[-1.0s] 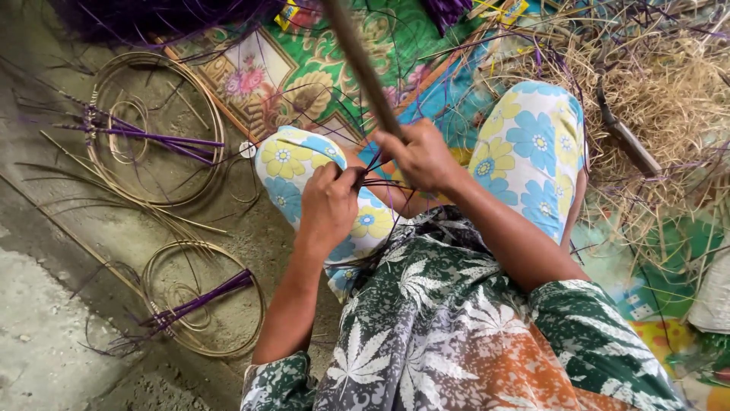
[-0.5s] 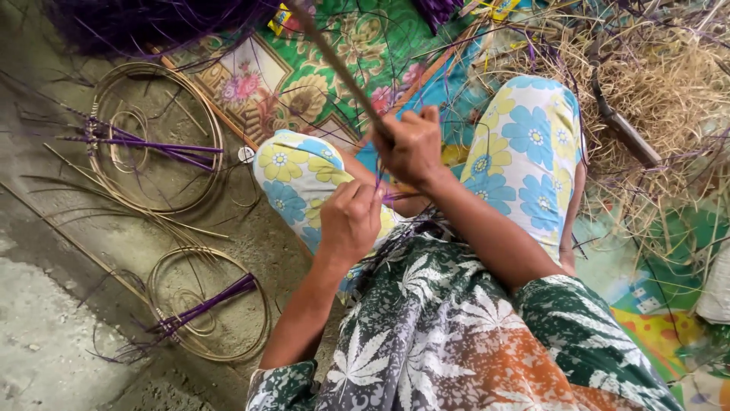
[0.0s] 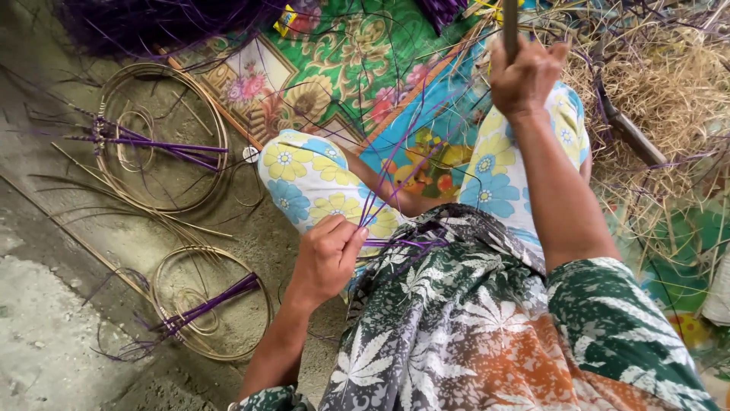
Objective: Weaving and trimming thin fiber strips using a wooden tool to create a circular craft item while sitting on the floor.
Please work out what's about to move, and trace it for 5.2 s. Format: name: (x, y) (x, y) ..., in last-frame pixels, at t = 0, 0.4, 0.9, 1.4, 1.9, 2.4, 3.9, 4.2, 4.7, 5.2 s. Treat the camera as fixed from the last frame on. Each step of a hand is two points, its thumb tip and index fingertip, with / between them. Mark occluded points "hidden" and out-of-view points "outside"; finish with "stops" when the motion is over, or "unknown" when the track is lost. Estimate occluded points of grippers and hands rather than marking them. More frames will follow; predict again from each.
long flat wooden stick tool: (510, 25) (426, 50) (276, 158) (445, 34) (484, 26) (256, 184) (294, 132) (278, 135) (378, 57) (481, 29)
bunch of thin purple fiber strips: (365, 228) (366, 213) (355, 208) (374, 232) (359, 237) (341, 222) (346, 239) (349, 233) (354, 247) (335, 266)
left hand: (363, 230)/(355, 242) (365, 213)/(355, 225) (365, 212)/(360, 219) (371, 235)/(362, 247) (356, 239)/(345, 252) (357, 234)/(349, 238) (347, 227)/(339, 243) (339, 227)/(337, 239) (352, 245)/(339, 273) (328, 264)/(325, 284)
right hand: (497, 37)/(499, 48) (425, 99)/(417, 104) (347, 184)/(358, 180) (447, 66)/(456, 87) (466, 68)/(469, 86) (342, 215)/(352, 206) (340, 220)/(344, 199) (338, 202)/(346, 196) (389, 112)/(397, 112) (464, 62)/(465, 60)

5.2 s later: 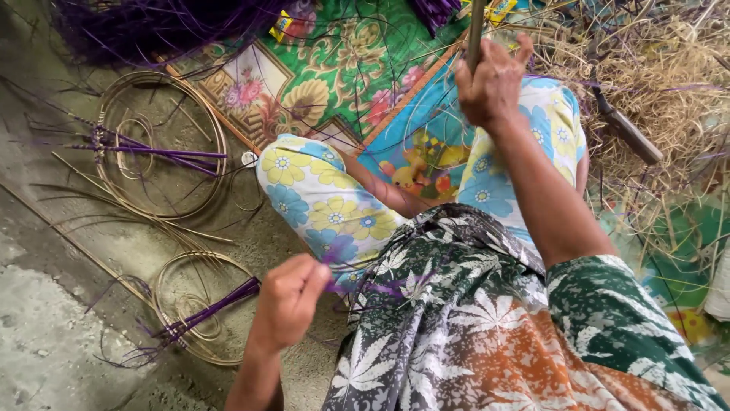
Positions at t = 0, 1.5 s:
bunch of thin purple fiber strips: (335, 268) (344, 242)
left hand: (328, 266)/(326, 286) (325, 216)/(325, 236)
right hand: (460, 62)/(461, 61) (335, 203)/(334, 191)

